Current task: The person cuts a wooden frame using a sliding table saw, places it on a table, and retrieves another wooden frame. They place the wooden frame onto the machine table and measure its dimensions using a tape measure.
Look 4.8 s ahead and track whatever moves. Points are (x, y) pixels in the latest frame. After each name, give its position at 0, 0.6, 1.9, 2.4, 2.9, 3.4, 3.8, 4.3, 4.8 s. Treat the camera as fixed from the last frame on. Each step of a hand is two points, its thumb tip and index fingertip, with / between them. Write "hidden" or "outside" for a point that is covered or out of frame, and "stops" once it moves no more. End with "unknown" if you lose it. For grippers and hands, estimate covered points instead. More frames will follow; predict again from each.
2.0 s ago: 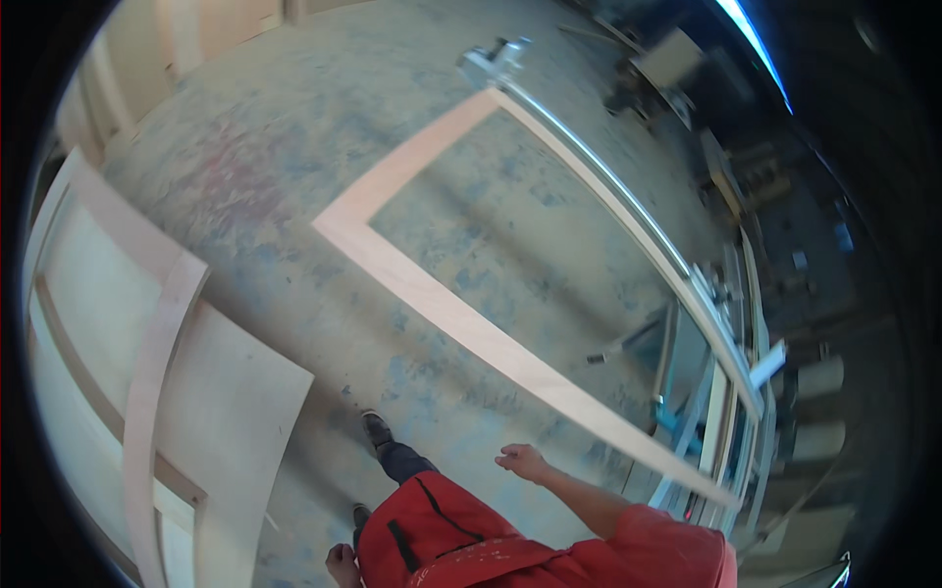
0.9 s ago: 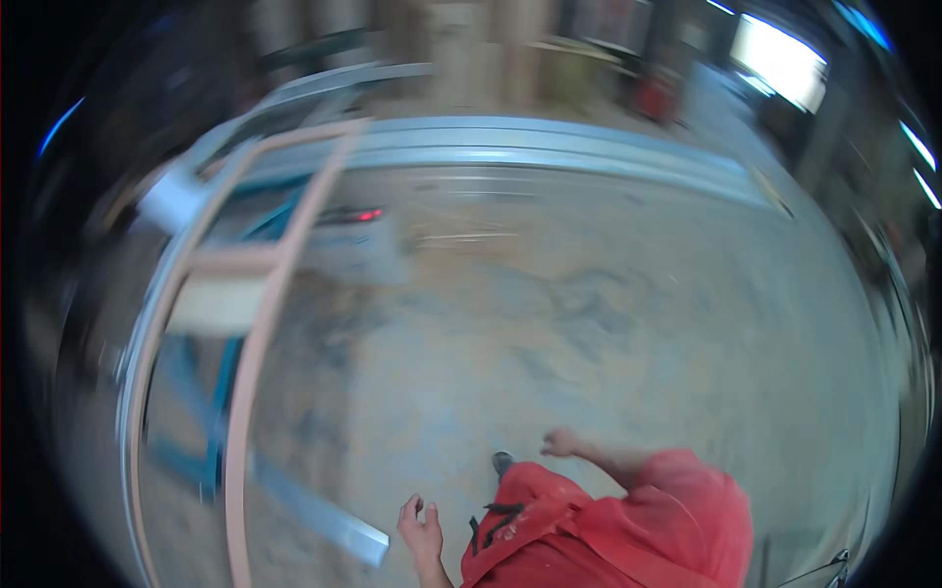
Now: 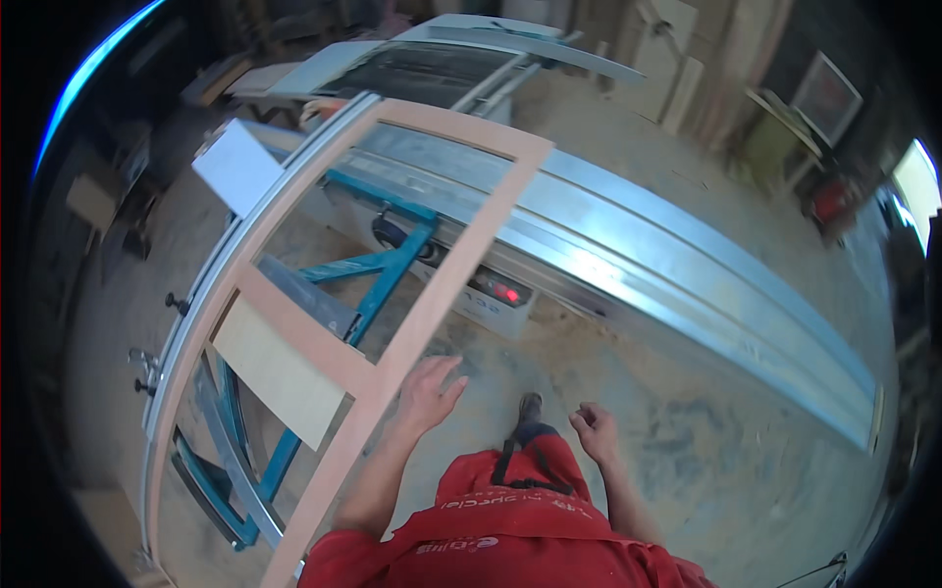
long pinkish wooden frame: (294, 331) (313, 248) (372, 167) (352, 202) (362, 163) (360, 157) (357, 162) stops
metal sliding saw table with fence: (618, 243) (486, 145) (427, 106) (413, 164) (409, 112) (407, 101) (404, 106) (400, 105) (394, 104)
left hand: (458, 383)/(453, 361) (364, 213)/(351, 205) (330, 166)/(314, 145) (323, 167)/(307, 145) (319, 167)/(304, 147) (321, 166)/(306, 147) (323, 165)/(306, 147) (328, 160)/(315, 149) (328, 156)/(316, 150)
right hand: (571, 416)/(577, 407) (501, 196)/(506, 173) (486, 193)/(494, 189) unknown

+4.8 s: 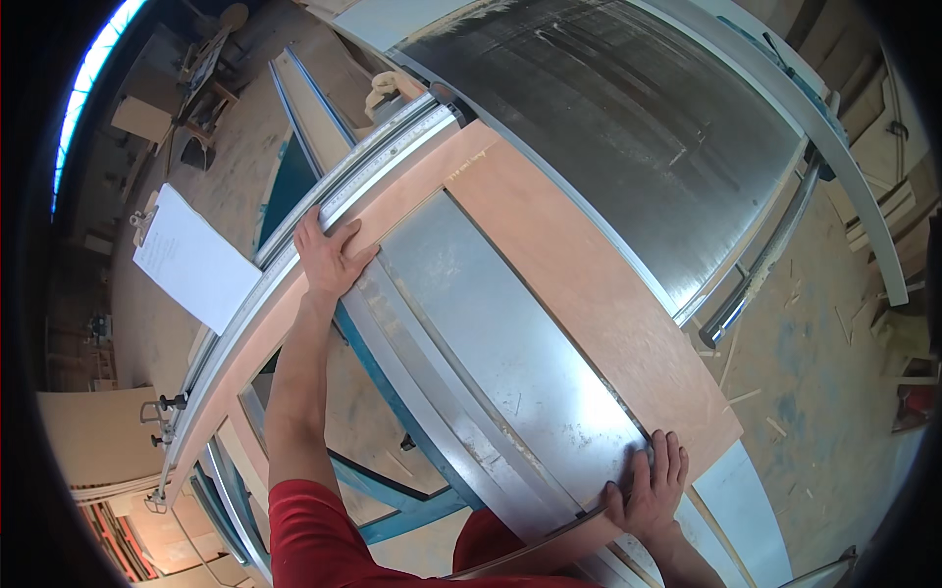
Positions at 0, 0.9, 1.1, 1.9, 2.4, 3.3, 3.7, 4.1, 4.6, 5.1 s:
long pinkish wooden frame: (405, 360) (397, 331) (399, 339) (398, 311) (410, 307) (464, 339) (472, 345) (483, 352) (486, 352) (426, 376)
metal sliding saw table with fence: (530, 382) (515, 352) (519, 361) (499, 335) (520, 335) (597, 396) (616, 413) (626, 424) (633, 433) (637, 428)
left hand: (375, 249)/(354, 224) (373, 229)/(355, 206) unknown
right hand: (614, 489)/(641, 456) (625, 462)/(646, 422) (627, 456)/(645, 416) (633, 420)/(635, 387) (640, 409)/(639, 374) (677, 419)/(675, 383) (684, 421)/(685, 383) (687, 425)/(689, 387) (690, 419)/(693, 383) (680, 429)/(687, 395)

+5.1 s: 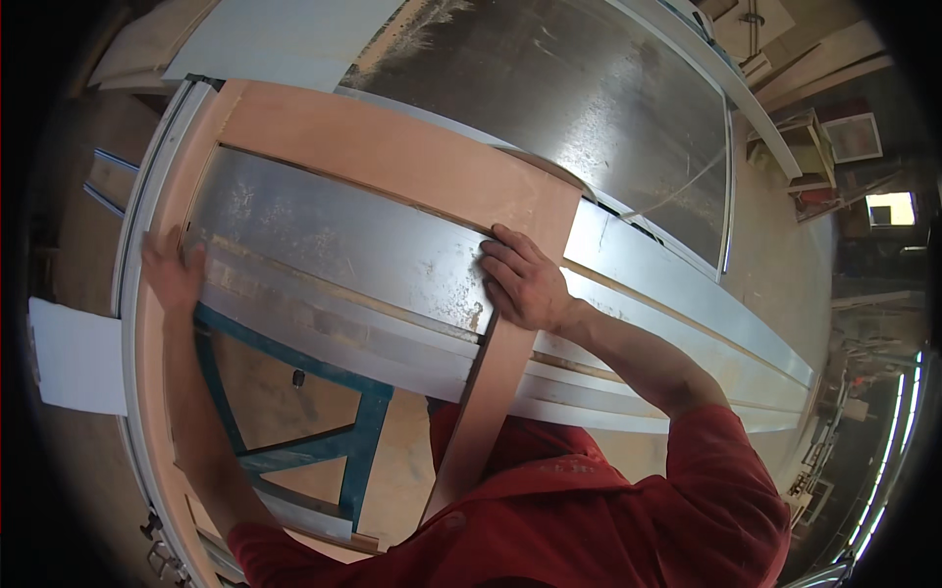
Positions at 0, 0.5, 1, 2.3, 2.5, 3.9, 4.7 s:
long pinkish wooden frame: (316, 323) (293, 398) (303, 395) (297, 398) (292, 400) (285, 455) (267, 446)
metal sliding saw table with fence: (464, 294) (479, 316) (562, 326) (571, 318) (561, 311) (598, 339) (590, 406)
left hand: (196, 250)/(173, 230) (464, 482)/(421, 463) (458, 480)/(424, 466) (453, 477)/(422, 465) (449, 481)/(418, 471) (456, 477)/(421, 475) (436, 470)/(404, 466)
right hand: (492, 284)/(485, 261) (496, 279)/(492, 259) (491, 284)/(493, 263) (788, 204)/(791, 188) (649, 331)/(657, 306) (612, 422)/(622, 395) (572, 445)/(587, 428)

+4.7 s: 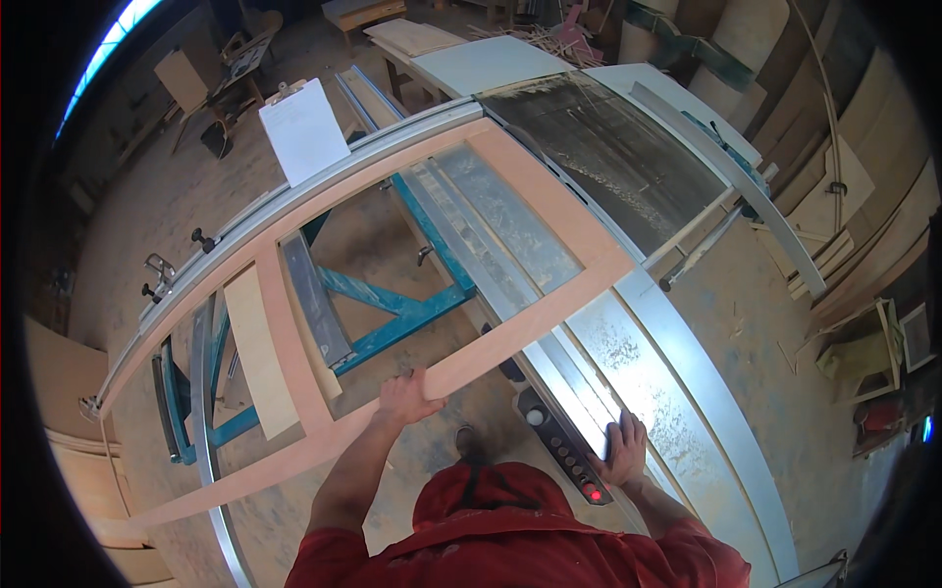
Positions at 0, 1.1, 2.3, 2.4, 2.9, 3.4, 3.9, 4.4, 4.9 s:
long pinkish wooden frame: (324, 316) (293, 341) (257, 391) (257, 391) (257, 391) (257, 391) (257, 391) (199, 402) (265, 374)
metal sliding saw table with fence: (611, 345) (594, 332) stops
left hand: (442, 399)/(419, 375) (453, 411)/(426, 390) outside outside outside outside outside outside (204, 540)/(219, 536)
right hand: (593, 456)/(614, 426) (630, 247)/(627, 244) (520, 539)/(525, 521) (536, 542)/(541, 529) (545, 549)/(555, 544) outside (390, 583)/(395, 564) (360, 436)/(374, 410) (338, 429)/(359, 430)

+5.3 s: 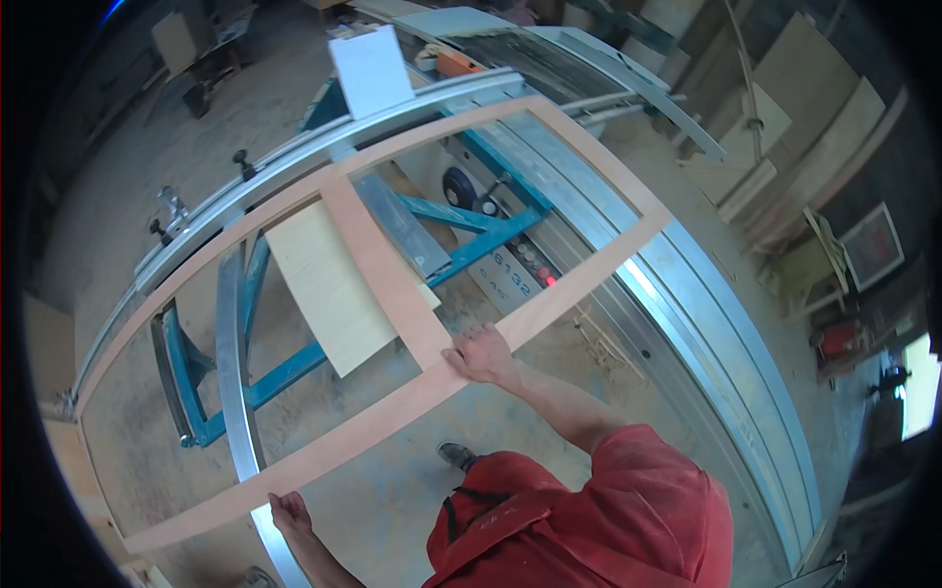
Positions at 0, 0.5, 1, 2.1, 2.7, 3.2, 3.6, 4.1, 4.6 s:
long pinkish wooden frame: (346, 294) (384, 305) (447, 292) (191, 276) stops
left hand: (267, 492)/(276, 484) (325, 500)/(335, 492) (377, 482)/(390, 475) outside outside outside outside unknown
right hand: (449, 353)/(465, 349) (522, 352)/(535, 351) (574, 324)/(586, 319) (551, 503)/(556, 497) (432, 579)/(438, 575) outside unknown

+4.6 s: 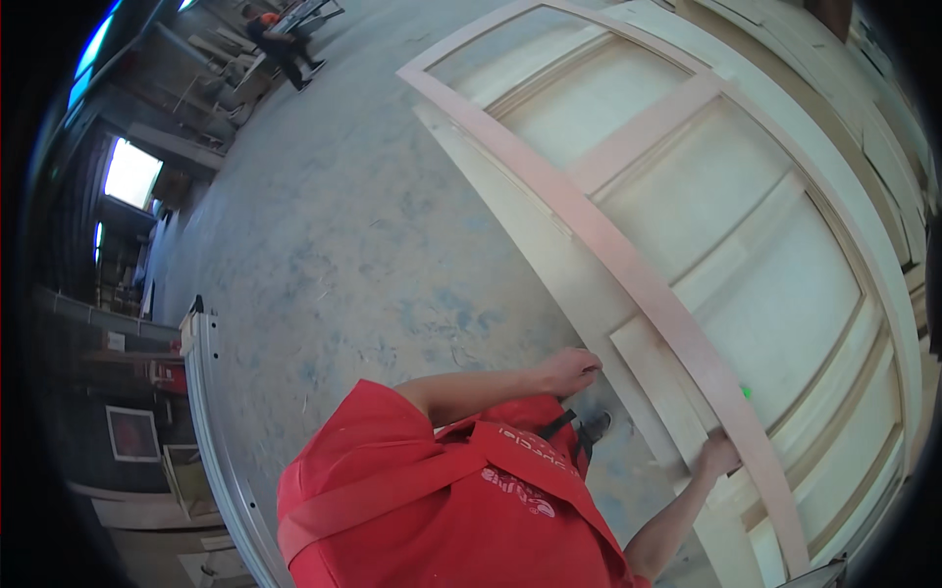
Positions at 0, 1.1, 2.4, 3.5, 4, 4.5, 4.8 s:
small pale wooden frame: (765, 323) (765, 327) (737, 365) (491, 555) outside outside outside
green and black tape measure: (746, 391) hidden (614, 463) hidden hidden hidden (243, 568)
left hand: (590, 377)/(594, 366) (632, 315)/(631, 304) (592, 390)/(598, 368) (503, 432)/(510, 437) outside outside outside
right hand: (724, 426)/(737, 422) (726, 423)/(738, 416) (639, 484)/(627, 479) outside/(376, 572) (270, 568)/(279, 558) (238, 568)/(243, 559) (237, 577)/(238, 566)

